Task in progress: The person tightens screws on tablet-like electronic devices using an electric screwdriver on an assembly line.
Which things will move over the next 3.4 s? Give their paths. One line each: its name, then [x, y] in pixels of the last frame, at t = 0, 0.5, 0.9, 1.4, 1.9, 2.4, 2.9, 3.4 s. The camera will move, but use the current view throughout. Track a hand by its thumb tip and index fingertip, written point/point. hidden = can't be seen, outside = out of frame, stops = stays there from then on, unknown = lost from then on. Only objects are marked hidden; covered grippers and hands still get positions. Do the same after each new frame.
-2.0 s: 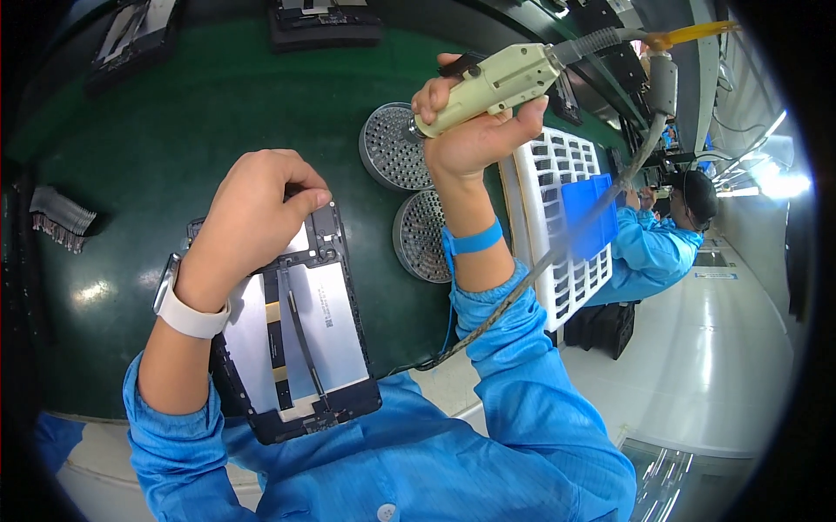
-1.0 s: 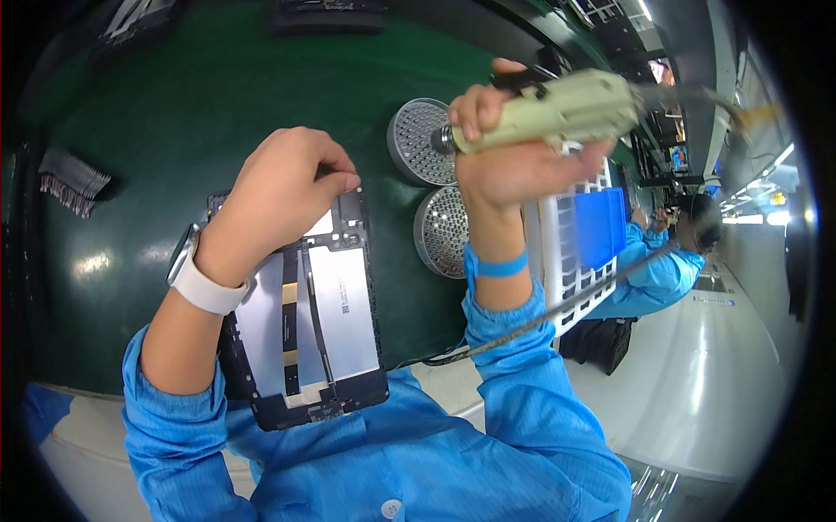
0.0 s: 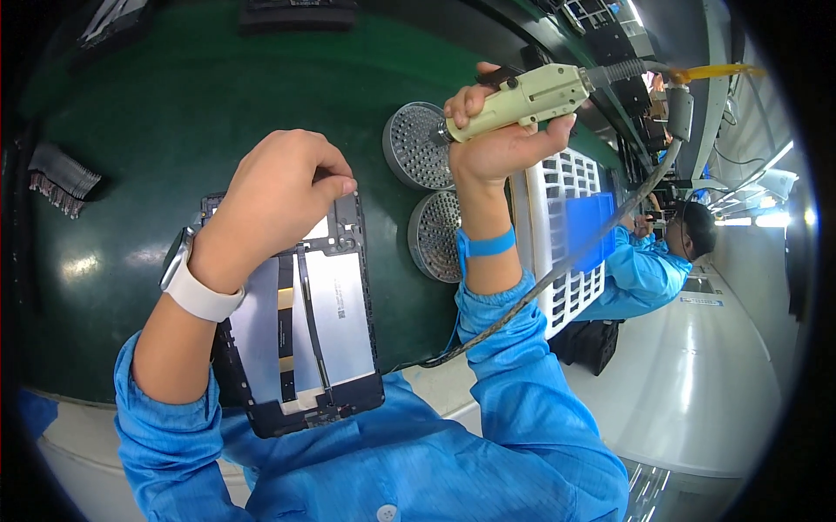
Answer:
pale green electric screwdriver: [520, 102] [511, 100] [524, 154] [460, 177] [574, 178] [531, 199] [552, 202] [455, 172]
open tablet with black frame and silver panel: [295, 313] [295, 311] [303, 311] [299, 312] [283, 285] [304, 151] [296, 152] [297, 146]
left hand: [345, 184]/[342, 178] [341, 183]/[341, 179] [347, 180]/[343, 178] [332, 183]/[329, 176] [303, 416]/[292, 374] [282, 260]/[287, 191] [286, 256]/[281, 167] [293, 260]/[284, 170]
right hand: [579, 124]/[485, 74] [568, 118]/[472, 73] [603, 188]/[464, 100] [562, 219]/[379, 145] [639, 214]/[531, 114] [584, 225]/[487, 161] [609, 230]/[517, 150] [560, 197]/[353, 123]

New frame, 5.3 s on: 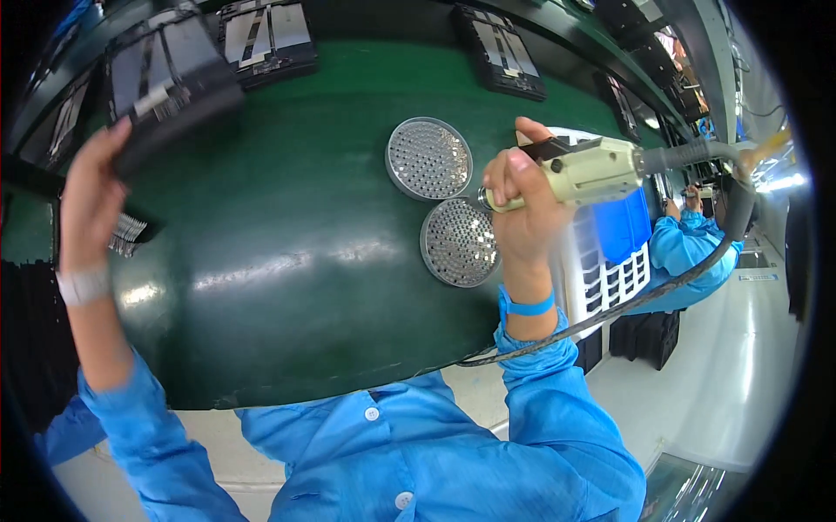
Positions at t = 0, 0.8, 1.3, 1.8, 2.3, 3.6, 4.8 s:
pale green electric screwdriver: [572, 176] [381, 212] [354, 222] [493, 97] [474, 97] [466, 91] [398, 167]
open tablet with black frame and silver panel: [167, 81] [146, 74] [133, 70] stops
open tablet with black frame and silver panel: [265, 39] [282, 201] [295, 200] [295, 200] [295, 200] [293, 241] [310, 337]
left hand: [112, 123]/[122, 117] [272, 300]/[231, 266] [133, 244]/[133, 216] [144, 212]/[141, 201] [255, 98]/[253, 89] [317, 128]/[310, 119] [321, 210]/[317, 206]
right hand: [505, 150]/[512, 124] [283, 247]/[287, 213] [264, 266]/[264, 242] [424, 93]/[426, 80] [407, 100]/[411, 92] [397, 99]/[403, 86] [291, 209]/[293, 182]

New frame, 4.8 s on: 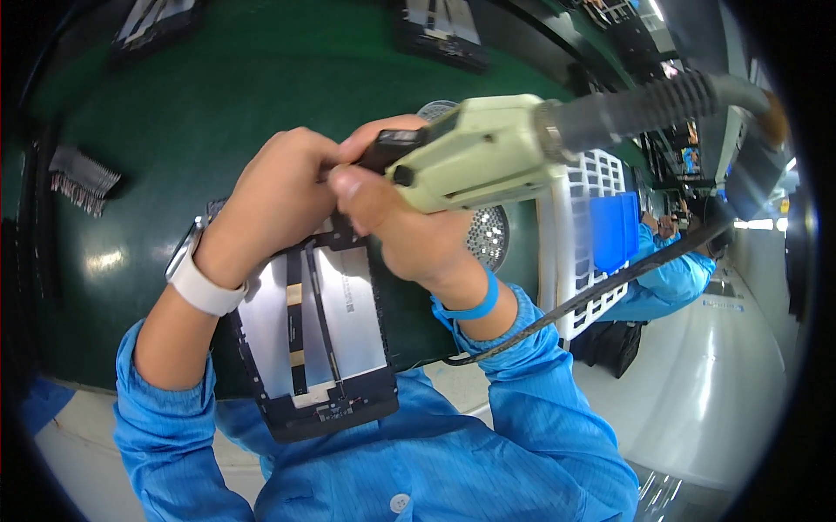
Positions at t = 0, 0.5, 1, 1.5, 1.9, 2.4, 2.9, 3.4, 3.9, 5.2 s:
pale green electric screwdriver: [464, 157] [573, 143] [542, 144] [527, 140] [538, 142] [492, 112] [468, 106] [585, 116] [569, 131] [611, 150]
open tablet with black frame and silver panel: [313, 320] [315, 348] [321, 295] [326, 291] [319, 295] [308, 304] [305, 310] [293, 296] [177, 68] [140, 26]
open tablet with black frame and silver panel: [441, 26] [441, 26] [441, 26] [441, 26] [441, 26] [441, 26] [441, 26] [441, 26] [441, 26] [300, 181]
left hand: [344, 185]/[339, 180] [339, 255]/[332, 236] [346, 196]/[342, 175] [340, 192]/[338, 172] [331, 185]/[328, 172] [335, 177]/[335, 174] [329, 183]/[326, 175] [275, 387]/[208, 311] [91, 90]/[99, 78] [252, 268]/[205, 194]
right hand: [336, 177]/[345, 148] [497, 119]/[509, 104] [476, 131]/[486, 115] [459, 124]/[474, 108] [463, 127]/[475, 112] [371, 112]/[385, 90] [355, 114]/[361, 102] [485, 84]/[488, 67] [507, 109]/[511, 98] [546, 122]/[545, 106]

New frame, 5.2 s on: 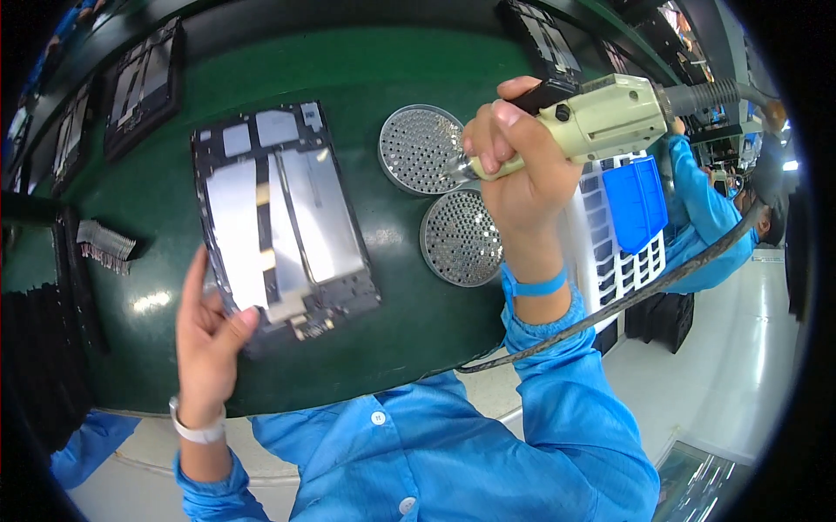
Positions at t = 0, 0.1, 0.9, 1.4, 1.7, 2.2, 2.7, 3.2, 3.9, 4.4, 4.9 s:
pale green electric screwdriver: [590, 125] [576, 138] [475, 199] [463, 204] [488, 209] [573, 171] [559, 160] [558, 164] [554, 143] [438, 131] [436, 135]
open tablet with black frame and silver panel: [281, 222] [294, 243] [293, 244] [293, 244] [293, 244] [293, 244] [303, 241] [307, 237] [313, 296] [327, 332] [327, 332]
left hand: [252, 303]/[211, 243] [264, 325]/[225, 276] [340, 279]/[337, 268] [337, 279]/[331, 268] [242, 267]/[222, 228] [183, 191]/[182, 167] [305, 122]/[299, 108] [306, 111]/[303, 102] [326, 177]/[320, 164] [333, 214]/[334, 211] [334, 214]/[334, 210]
right hand: [503, 112]/[500, 92] [486, 126]/[479, 101] [387, 209]/[353, 162] [371, 222]/[340, 171] [406, 217]/[388, 174] [464, 167]/[470, 131] [455, 158]/[471, 128] [453, 158]/[471, 130] [438, 142]/[451, 107] [339, 153]/[338, 131] [334, 158]/[336, 137]

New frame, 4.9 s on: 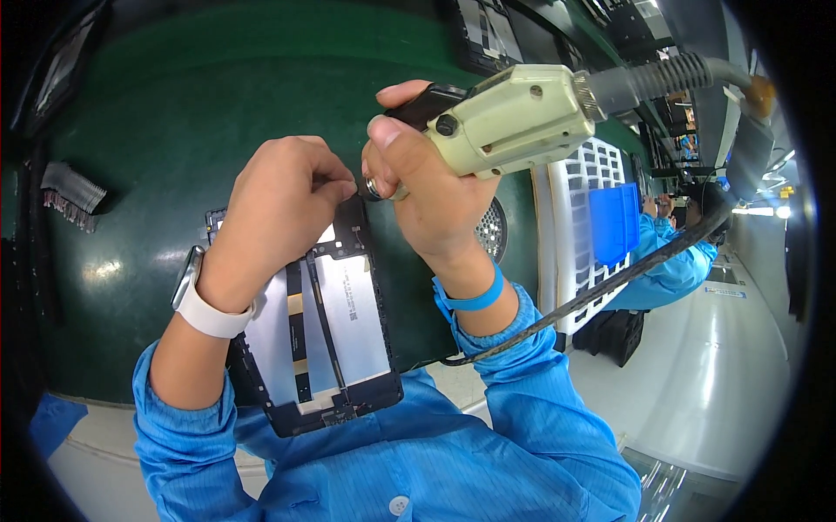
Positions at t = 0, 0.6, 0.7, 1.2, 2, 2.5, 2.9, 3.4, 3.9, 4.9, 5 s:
pale green electric screwdriver: [496, 125] [467, 127] [508, 108] [508, 75] [508, 159] [457, 172] [589, 195] [569, 188] [591, 201] [401, 250] [399, 223]
open tablet with black frame and silver panel: [313, 317] [314, 322] [314, 318] [316, 314] [314, 319] [319, 327] [297, 292] [278, 195] [268, 191] [248, 192] [256, 181]
left hand: [342, 188]/[342, 185] [342, 191]/[341, 186] [336, 191]/[336, 186] [338, 191]/[336, 182] [345, 185]/[346, 182] [326, 204]/[326, 189] [332, 413]/[323, 382] [296, 317]/[287, 263] [296, 296]/[277, 230] [297, 304]/[289, 263] [285, 296]/[279, 250]
right hand: [383, 124]/[388, 103] [362, 127]/[377, 108] [399, 102]/[412, 80] [437, 61]/[439, 61] [368, 167]/[381, 135] [328, 187]/[348, 160] [516, 165]/[526, 153] [507, 165]/[516, 157] [529, 160]/[534, 142] [263, 274]/[264, 242] [270, 258]/[273, 221]

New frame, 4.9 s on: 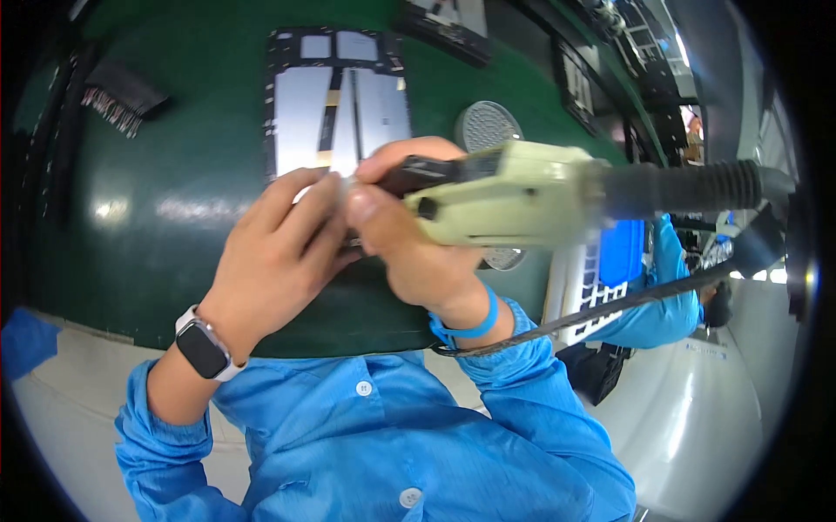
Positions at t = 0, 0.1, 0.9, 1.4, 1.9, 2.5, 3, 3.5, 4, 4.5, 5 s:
pale green electric screwdriver: [494, 198] [489, 181] [599, 186] [625, 207] [623, 224] [523, 155] [502, 160] [635, 182] [599, 173] [585, 138] [579, 134]
open tablet with black frame and silver panel: [337, 130] [352, 122] outside outside outside outside outside outside outside hidden hidden
open tablet with black frame and silver panel: [447, 22] [447, 22] [447, 22] outside [410, 15] [364, 124] [364, 122] [364, 122] [364, 122] [367, 132] [371, 174]
left hand: [337, 259]/[348, 212] [329, 247]/[344, 196] outside [405, 11]/outside [350, 18]/[348, 4] [317, 213]/[314, 171] [251, 181]/[257, 138] [134, 114]/[141, 96] [157, 68]/[164, 59] [393, 22]/[389, 17] [390, 65]/[390, 52]
right hand: [354, 197]/[367, 166] [369, 182]/[385, 149] [558, 156]/[563, 151] [592, 170]/[600, 160] [591, 189]/[599, 175] [416, 143]/[424, 112] [386, 154]/[406, 132] [572, 143]/[585, 133] [542, 138]/[550, 129] [522, 105]/[531, 99] [519, 104]/[529, 100]

